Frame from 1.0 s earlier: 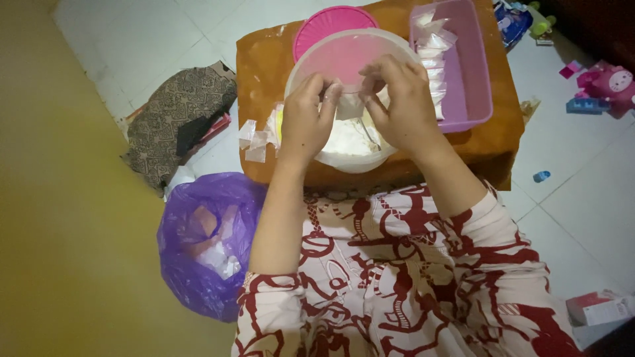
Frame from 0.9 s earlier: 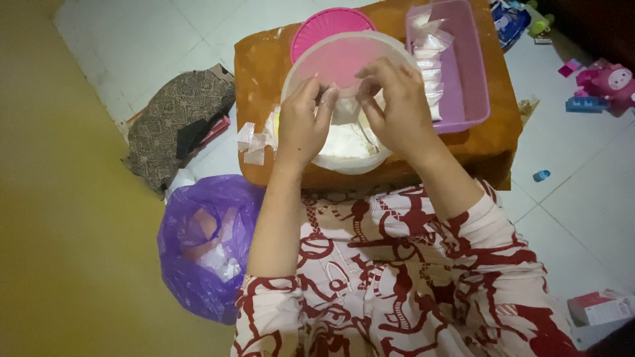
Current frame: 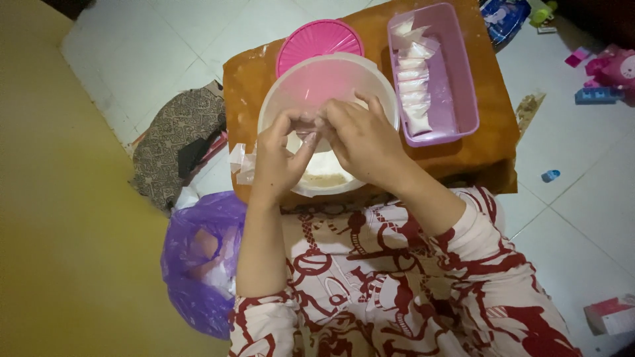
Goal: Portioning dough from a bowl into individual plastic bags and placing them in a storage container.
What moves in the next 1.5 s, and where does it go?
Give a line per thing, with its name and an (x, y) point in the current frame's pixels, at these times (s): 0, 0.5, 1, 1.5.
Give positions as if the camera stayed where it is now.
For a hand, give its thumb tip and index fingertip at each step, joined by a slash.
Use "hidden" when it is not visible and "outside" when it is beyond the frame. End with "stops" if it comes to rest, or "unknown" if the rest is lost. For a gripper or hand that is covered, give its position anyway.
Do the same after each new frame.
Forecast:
small clear plastic bag of dough: (311, 132) (319, 125) (319, 128) (383, 80)
left hand: (319, 133)/(314, 119) (305, 126)/(283, 116) (302, 124)/(268, 123) (303, 125)/(271, 96)
right hand: (327, 129)/(323, 125) (336, 123)/(330, 114) (337, 118)/(328, 94) (406, 75)/(405, 70)

